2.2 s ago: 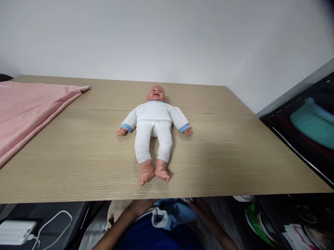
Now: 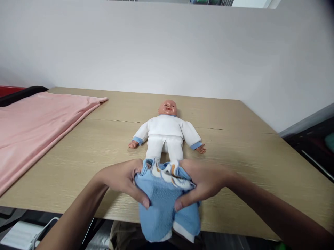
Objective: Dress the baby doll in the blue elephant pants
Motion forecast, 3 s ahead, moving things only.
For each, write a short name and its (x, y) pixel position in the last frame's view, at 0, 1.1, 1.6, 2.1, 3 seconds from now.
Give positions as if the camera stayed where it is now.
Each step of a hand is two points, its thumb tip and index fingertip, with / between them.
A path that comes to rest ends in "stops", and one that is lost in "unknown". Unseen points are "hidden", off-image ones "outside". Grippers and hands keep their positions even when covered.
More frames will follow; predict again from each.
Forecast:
blue elephant pants: (167, 197) (164, 208) (164, 209) (165, 209) (163, 194)
left hand: (145, 211)/(149, 198) (148, 211)/(148, 218) (149, 191)/(150, 184) (147, 194)/(147, 182) (141, 180)/(145, 171)
right hand: (173, 211)/(176, 191) (157, 203)/(144, 200) (158, 193)/(149, 182) (162, 198)/(153, 191) (158, 181)/(152, 167)

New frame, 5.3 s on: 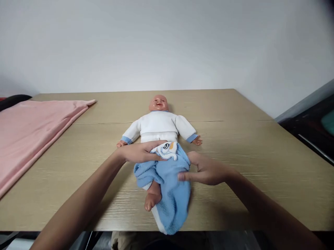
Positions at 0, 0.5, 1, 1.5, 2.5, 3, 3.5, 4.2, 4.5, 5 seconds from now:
blue elephant pants: (167, 178) (165, 178) (165, 169) (163, 163) (178, 180) (174, 180) (170, 176) (168, 172) (172, 174) (166, 163)
left hand: (166, 163)/(171, 155) (159, 176)/(170, 167) (154, 177)/(167, 168) (160, 173)/(172, 157) (172, 184)/(181, 162) (172, 185)/(186, 155) (166, 179)/(182, 154) (180, 179)/(183, 168) (174, 183)/(172, 159) (142, 157)/(140, 159)
right hand: (176, 178)/(178, 177) (180, 203)/(168, 192) (176, 177)/(170, 179) unknown

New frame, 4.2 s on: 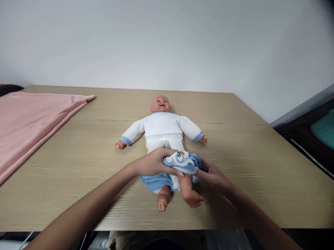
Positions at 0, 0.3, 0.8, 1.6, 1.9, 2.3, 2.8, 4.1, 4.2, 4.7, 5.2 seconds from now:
blue elephant pants: (173, 172) (176, 173) (171, 163) (167, 156) (165, 148) (163, 145) (163, 146) (164, 148) (164, 146) (165, 150) (163, 145)
left hand: (187, 179)/(188, 168) (181, 183)/(178, 159) (148, 156)/(145, 158) (150, 144)/(147, 147) (149, 130)/(145, 134) (153, 126)/(152, 128) (146, 147)/(151, 137) (150, 125)/(150, 128) (150, 122)/(148, 126) (148, 132)/(148, 134) (144, 126)/(148, 126)
right hand: (191, 170)/(184, 160) (196, 171)/(189, 158) (184, 144)/(182, 144) (180, 135)/(179, 136) (179, 131)/(179, 131) (175, 125)/(177, 129) (180, 140)/(179, 138) (180, 128)/(181, 130) (179, 124)/(179, 126) (183, 135)/(183, 137) (185, 134)/(183, 132)

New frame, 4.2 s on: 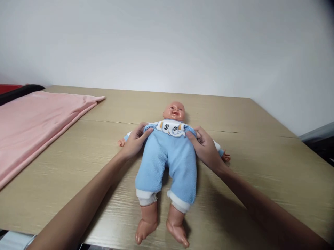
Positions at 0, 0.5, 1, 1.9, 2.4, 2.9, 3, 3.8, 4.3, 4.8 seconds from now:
blue elephant pants: (168, 156) (169, 159) (168, 153) (173, 158) (173, 159) (173, 160) (174, 160) (178, 165) (175, 162) (175, 161)
baby doll in white outfit: (170, 145) (171, 148) (169, 143) (173, 146) (174, 147) (174, 148) (174, 148) (176, 151) (173, 150) (173, 149)
left hand: (154, 129)/(153, 132) (153, 138)/(152, 140) (148, 132)/(153, 132) (147, 130)/(152, 131) (152, 132)/(157, 128) (155, 138)/(159, 135) (154, 143)/(157, 136) (154, 140)/(153, 143) (148, 129)/(148, 132) (145, 130)/(145, 132)
right hand: (186, 132)/(186, 135) (191, 144)/(190, 146) (193, 143)/(191, 140) (197, 140)/(190, 143) (199, 146)/(200, 152) (199, 147)/(202, 153) (200, 146)/(201, 152) (197, 146)/(198, 141) (182, 123)/(179, 122) (133, 123)/(138, 122)

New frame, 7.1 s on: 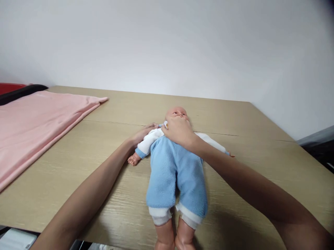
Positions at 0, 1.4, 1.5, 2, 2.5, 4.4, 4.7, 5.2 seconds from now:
left hand: (161, 125)/(161, 129) (160, 135)/(158, 131) (163, 132)/(159, 126) (203, 142)/(201, 138) (212, 141)/(213, 141) (187, 128)/(192, 125) (184, 127)/(188, 125) (190, 133)/(189, 134)
right hand: (164, 125)/(167, 125) (206, 149)/(205, 145) (207, 154)/(205, 142) (226, 152)/(229, 140) (201, 142)/(205, 137) (193, 134)/(191, 129) (215, 152)/(201, 139) (199, 153)/(198, 148)

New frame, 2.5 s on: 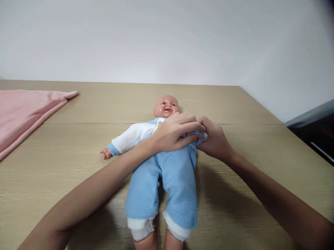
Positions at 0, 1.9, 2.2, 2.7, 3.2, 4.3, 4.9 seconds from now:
blue elephant pants: (163, 169) (164, 169) (163, 169) (161, 170) (165, 171) (171, 165) (167, 167)
left hand: (204, 137)/(204, 136) (175, 121)/(180, 117) (171, 121)/(175, 117) (176, 129)/(176, 130) (176, 144)/(178, 138) (174, 207)/(173, 187) outside/(144, 215)
right hand: (190, 137)/(195, 131) (182, 128)/(180, 121) (207, 145)/(191, 132) (189, 150)/(188, 145) (186, 139)/(188, 132) (191, 142)/(189, 137) (190, 142)/(188, 138)

